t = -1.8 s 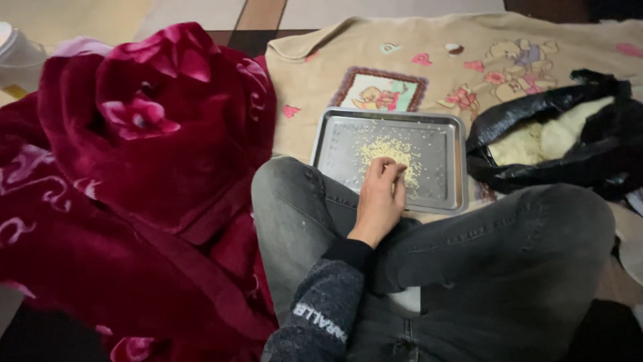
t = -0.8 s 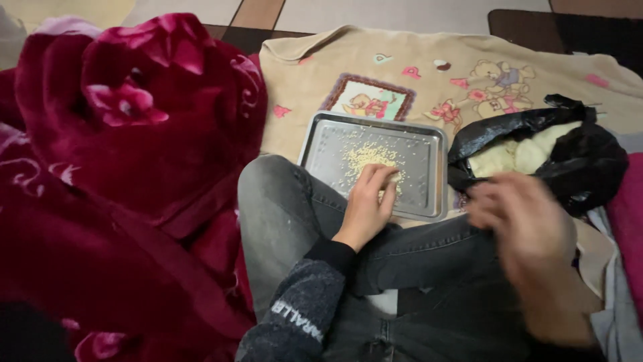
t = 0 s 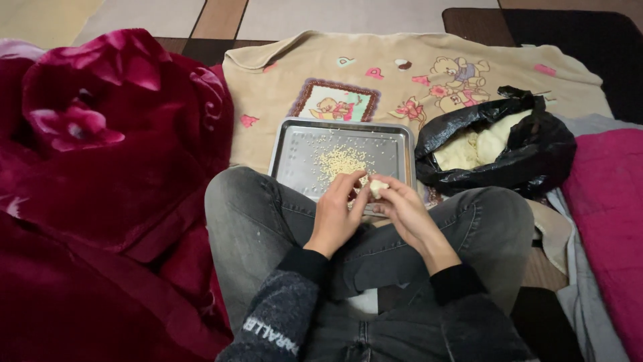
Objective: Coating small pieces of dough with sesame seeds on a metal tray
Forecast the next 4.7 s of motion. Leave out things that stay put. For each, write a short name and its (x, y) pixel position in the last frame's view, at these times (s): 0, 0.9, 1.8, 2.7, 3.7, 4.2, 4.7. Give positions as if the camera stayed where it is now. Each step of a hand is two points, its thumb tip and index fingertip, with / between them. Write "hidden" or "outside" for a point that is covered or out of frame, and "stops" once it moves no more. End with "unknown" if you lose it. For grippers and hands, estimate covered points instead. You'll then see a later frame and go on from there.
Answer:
small lump of pale dough: (377, 187) (395, 189) (381, 208) (390, 207) (392, 210) hidden hidden
left hand: (369, 192)/(368, 174) (358, 182)/(356, 184) (370, 196)/(370, 193) (358, 182)/(351, 196) (355, 185)/(352, 194) (363, 183)/(365, 171) (383, 194)/(383, 183)
right hand: (377, 191)/(370, 176) (398, 177)/(390, 178) (373, 191)/(371, 195) (383, 183)/(379, 195) (384, 184)/(389, 202) (379, 182)/(376, 190) (387, 181)/(379, 196)

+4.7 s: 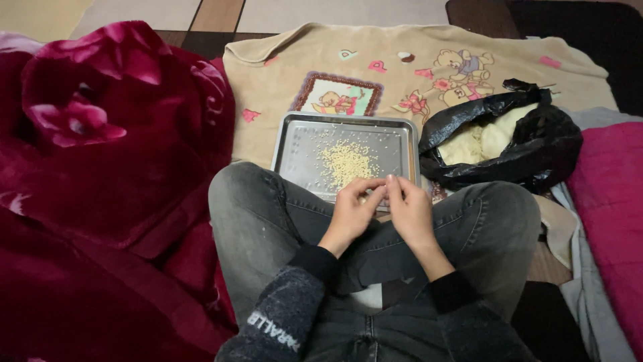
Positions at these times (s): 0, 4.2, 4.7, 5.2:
left hand: (388, 189)/(387, 178) (364, 156)/(365, 158) (395, 186)/(392, 200) (401, 221)/(392, 234)
right hand: (392, 176)/(383, 190) (516, 243)/(495, 258) (439, 223)/(424, 218) (401, 218)/(380, 223)

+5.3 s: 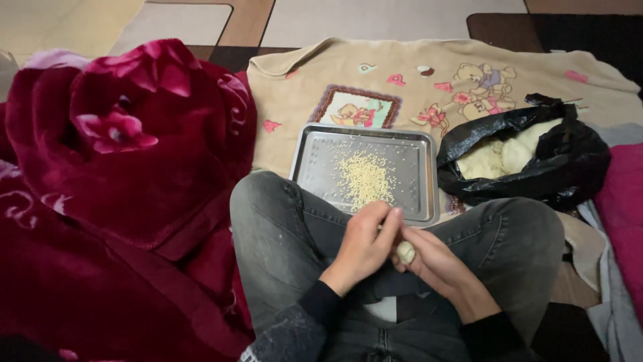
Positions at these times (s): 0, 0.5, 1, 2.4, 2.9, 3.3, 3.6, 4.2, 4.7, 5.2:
small lump of pale dough: (405, 251) (413, 238) (433, 210) (385, 203) (413, 197) (407, 193) (409, 198) (399, 193) (381, 194) hidden
left hand: (398, 214)/(385, 231) (400, 221)/(400, 218) (392, 177)/(380, 188) (392, 206)/(393, 198) (388, 194)/(381, 201) (385, 187)/(379, 195) (380, 181)/(374, 193) (392, 199)/(392, 189) (370, 189)/(373, 183) (281, 107)/(283, 106)
right hand: (401, 223)/(391, 238) (403, 217)/(400, 223) (422, 179)/(425, 198) (390, 199)/(391, 202) (397, 198)/(394, 187) (400, 196)/(394, 185) (408, 176)/(393, 190) (398, 195)/(391, 183) (384, 182)/(377, 184) (305, 103)/(312, 119)

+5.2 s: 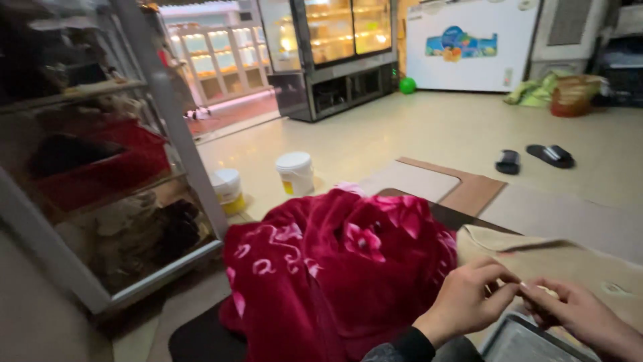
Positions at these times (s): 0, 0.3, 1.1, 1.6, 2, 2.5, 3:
left hand: (517, 286)/(517, 285) (482, 255)/(482, 260) outside outside (622, 361)/outside outside outside
right hand: (525, 287)/(526, 304) (492, 261)/(501, 276) outside outside outside outside outside

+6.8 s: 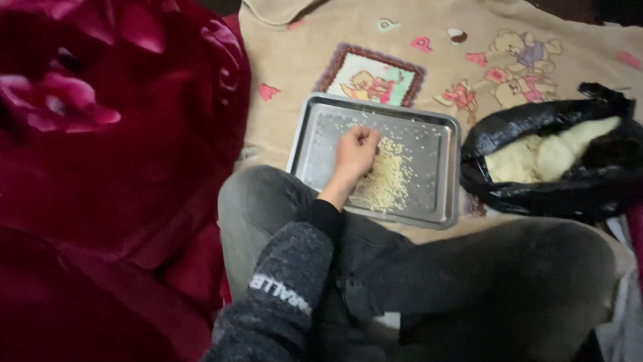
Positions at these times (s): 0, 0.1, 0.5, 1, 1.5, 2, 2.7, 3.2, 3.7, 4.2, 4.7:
left hand: (378, 135)/(378, 139) (383, 139)/(382, 143) (408, 171)/(408, 185) (424, 194)/(422, 192) (407, 180)/(403, 188) (408, 193)/(408, 193) (391, 173)/(392, 182) (405, 198)/(408, 176) (410, 197)/(413, 191) (400, 183)/(395, 192) (405, 185)/(397, 196)

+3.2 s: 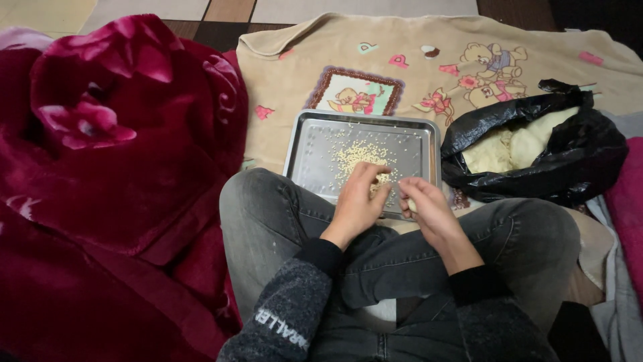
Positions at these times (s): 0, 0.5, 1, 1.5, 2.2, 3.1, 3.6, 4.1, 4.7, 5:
left hand: (388, 188)/(389, 168) (393, 187)/(396, 181) (381, 173)/(379, 183) (385, 174)/(381, 186) (396, 189)/(399, 180) (385, 174)/(380, 179) (383, 176)/(382, 165) (398, 190)/(397, 184) (401, 199)/(397, 194) (396, 197)/(393, 195)
right hand: (400, 183)/(400, 187) (398, 184)/(394, 191) (404, 180)/(405, 196) (402, 183)/(398, 190) (398, 184)/(394, 188) (411, 173)/(410, 187) (413, 174)/(409, 183) (400, 184)/(394, 189) (405, 175)/(388, 177) (402, 186)/(395, 172)

